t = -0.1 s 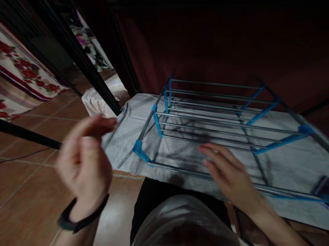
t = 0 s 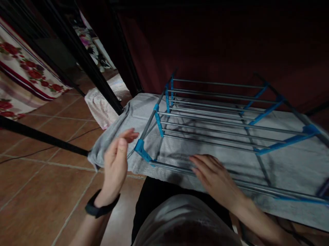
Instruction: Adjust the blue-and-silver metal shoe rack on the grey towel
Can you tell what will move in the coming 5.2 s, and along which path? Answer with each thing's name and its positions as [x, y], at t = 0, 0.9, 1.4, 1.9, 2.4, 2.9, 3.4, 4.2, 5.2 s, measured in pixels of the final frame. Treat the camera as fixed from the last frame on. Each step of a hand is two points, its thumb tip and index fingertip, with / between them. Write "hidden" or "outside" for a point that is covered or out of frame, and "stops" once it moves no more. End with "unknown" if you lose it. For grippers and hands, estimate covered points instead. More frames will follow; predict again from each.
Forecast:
left hand: [128, 143]/[137, 138] [132, 145]/[154, 149] unknown
right hand: [196, 171]/[190, 162] [192, 171]/[187, 163] [190, 169]/[187, 163] [191, 170]/[187, 164] [191, 171]/[186, 164] [190, 171]/[185, 164] [190, 170]/[186, 163] [194, 184]/[187, 175] [192, 175]/[187, 170]

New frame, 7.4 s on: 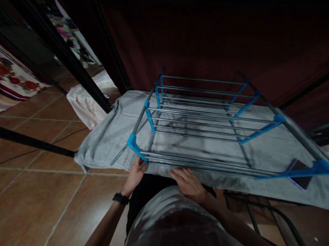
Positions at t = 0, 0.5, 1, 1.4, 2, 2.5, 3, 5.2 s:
left hand: [148, 163]/[147, 154] [148, 160]/[147, 157] [197, 175]/[207, 165] [213, 161]/[217, 159] [212, 159]/[217, 157] [211, 159]/[216, 158] [211, 160]/[216, 159] [161, 170]/[164, 169]
right hand: [179, 177]/[171, 170] [185, 168]/[180, 163] [225, 183]/[220, 181] [276, 175]/[282, 169] [275, 173]/[272, 171] [272, 173]/[270, 168] [271, 172]/[270, 168] [239, 188]/[240, 180]

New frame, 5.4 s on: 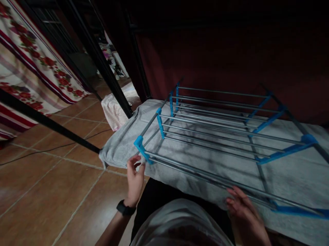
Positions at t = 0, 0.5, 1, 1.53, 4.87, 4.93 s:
left hand: [144, 163]/[140, 159] [149, 154]/[148, 147] [150, 156]/[149, 145] [150, 156]/[149, 146] [197, 178]/[205, 178] [196, 178]/[205, 178]
right hand: [236, 204]/[236, 191] [225, 180]/[223, 178] stops

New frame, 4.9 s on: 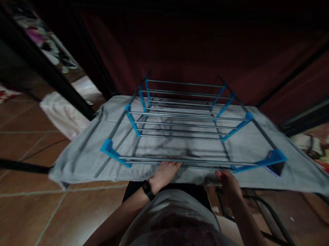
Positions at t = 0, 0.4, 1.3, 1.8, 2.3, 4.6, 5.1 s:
blue-and-silver metal shoe rack: [184, 127] [186, 126] [187, 125] [188, 125] [186, 125] [177, 124] [177, 125]
left hand: [173, 168]/[181, 166] [170, 164]/[179, 161] [200, 167]/[200, 163] [233, 165]/[234, 164] unknown

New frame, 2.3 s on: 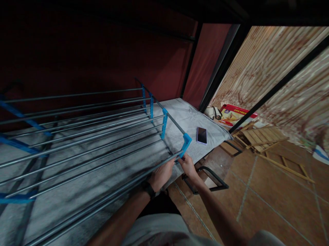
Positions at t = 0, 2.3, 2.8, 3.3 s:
right hand: [178, 158]/[176, 156] [164, 145]/[162, 141] stops

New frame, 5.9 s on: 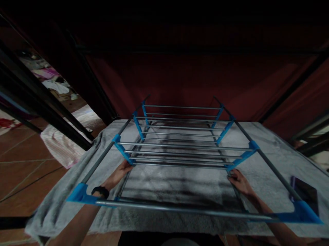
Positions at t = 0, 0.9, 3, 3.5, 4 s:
blue-and-silver metal shoe rack: [181, 150] [180, 159] [183, 151] stops
right hand: [229, 177]/[229, 170] [241, 189]/[239, 183] unknown

